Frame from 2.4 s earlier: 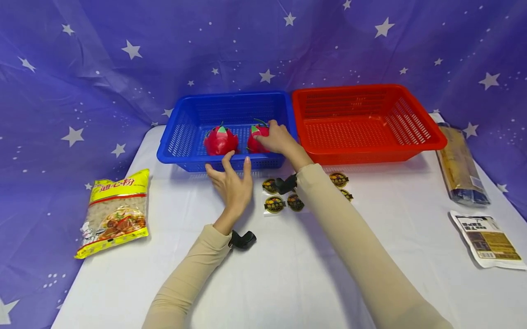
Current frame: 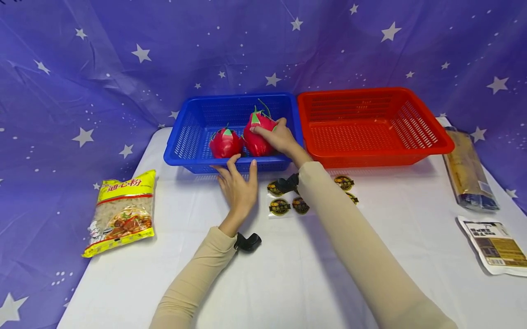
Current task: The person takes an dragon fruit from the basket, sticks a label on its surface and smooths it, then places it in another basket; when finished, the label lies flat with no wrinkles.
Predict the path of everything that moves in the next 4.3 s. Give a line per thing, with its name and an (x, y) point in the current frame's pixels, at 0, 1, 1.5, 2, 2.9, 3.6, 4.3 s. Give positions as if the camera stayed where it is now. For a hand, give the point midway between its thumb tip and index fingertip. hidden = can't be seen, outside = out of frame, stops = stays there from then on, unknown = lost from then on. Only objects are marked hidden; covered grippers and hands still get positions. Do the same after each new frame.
red dragon fruit: (260, 134) (271, 146) (294, 212) (300, 245) (295, 251) stops
left hand: (245, 159) (244, 158) (244, 158) (244, 158) (244, 158) (247, 164) (264, 193)
right hand: (263, 125) (278, 136) (298, 204) (302, 234) (299, 243) (314, 230) (348, 190)

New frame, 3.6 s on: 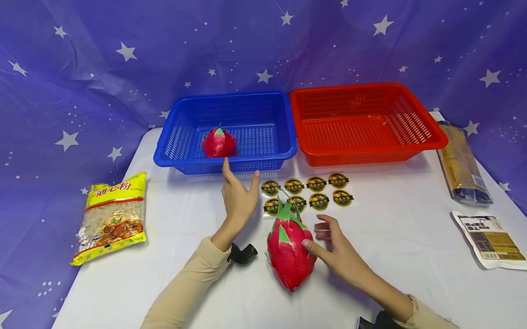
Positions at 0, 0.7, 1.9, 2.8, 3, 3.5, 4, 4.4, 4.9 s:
round black and gold label: (319, 202) (319, 202) (319, 202) (322, 201) (322, 201) (322, 201) (323, 201) (322, 204) (320, 213)
left hand: (239, 165) (258, 193) (277, 198) (275, 197) (275, 198) (275, 197) (276, 198) (271, 198) (270, 206)
right hand: (309, 230) (342, 188) (329, 194) (329, 196) (328, 197) (325, 199) (326, 199) (324, 201) (322, 211)

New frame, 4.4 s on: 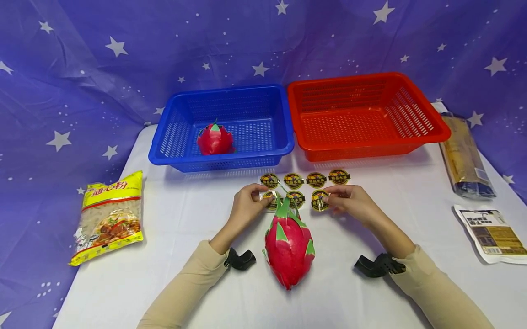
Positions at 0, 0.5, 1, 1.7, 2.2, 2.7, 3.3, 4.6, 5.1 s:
red dragon fruit: (289, 249) (289, 249) (290, 248) (292, 244) (292, 230) (293, 228) (293, 228) (299, 229) (299, 229)
round black and gold label: (319, 201) (318, 211) (307, 238) (304, 248) (301, 246) (299, 245) (299, 244) (305, 242) (306, 242)
left hand: (269, 195) (268, 204) (285, 229) (286, 222) (288, 208) stops
right hand: (323, 197) (321, 208) (309, 233) (304, 243) (301, 243) (300, 241) (300, 242) (307, 222) (305, 221)

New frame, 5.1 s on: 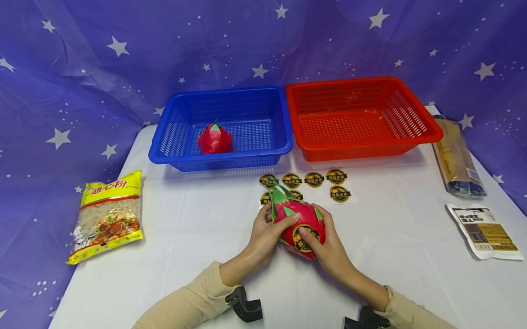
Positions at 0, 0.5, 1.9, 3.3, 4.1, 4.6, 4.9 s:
red dragon fruit: (298, 227) (298, 227) (299, 226) (302, 232) (340, 170) (335, 113) (327, 120)
round black and gold label: (306, 239) (304, 237) (305, 238) (306, 245) (347, 184) (334, 115) (324, 116)
left hand: (287, 208) (285, 207) (287, 208) (291, 208) (289, 165) (308, 133) (309, 133)
right hand: (304, 218) (308, 215) (298, 227) (306, 218) (352, 161) (339, 97) (326, 105)

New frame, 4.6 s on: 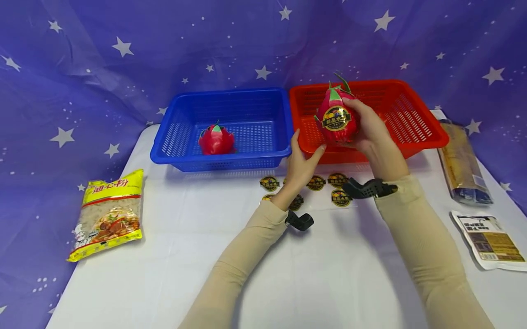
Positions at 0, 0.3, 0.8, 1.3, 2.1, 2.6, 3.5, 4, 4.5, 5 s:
red dragon fruit: (338, 116) (329, 123) (319, 134) (319, 135) (326, 134) stops
round black and gold label: (336, 119) (327, 119) (315, 134) (315, 135) (325, 139) stops
left hand: (309, 136) (310, 136) (311, 136) (311, 136) (309, 137) (276, 158) (170, 151) stops
right hand: (342, 100) (329, 107) (319, 124) (322, 125) (325, 108) (303, 113) (239, 123) (227, 115) (222, 111) (217, 122)

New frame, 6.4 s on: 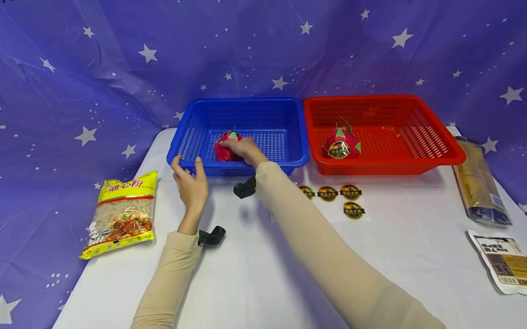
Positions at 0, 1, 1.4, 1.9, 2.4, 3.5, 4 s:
red dragon fruit: (230, 147) (226, 145) (225, 138) (236, 121) (282, 136) (313, 255) (309, 256)
right hand: (232, 142) (231, 141) (230, 132) (244, 119) (295, 139) (325, 251) (322, 256)

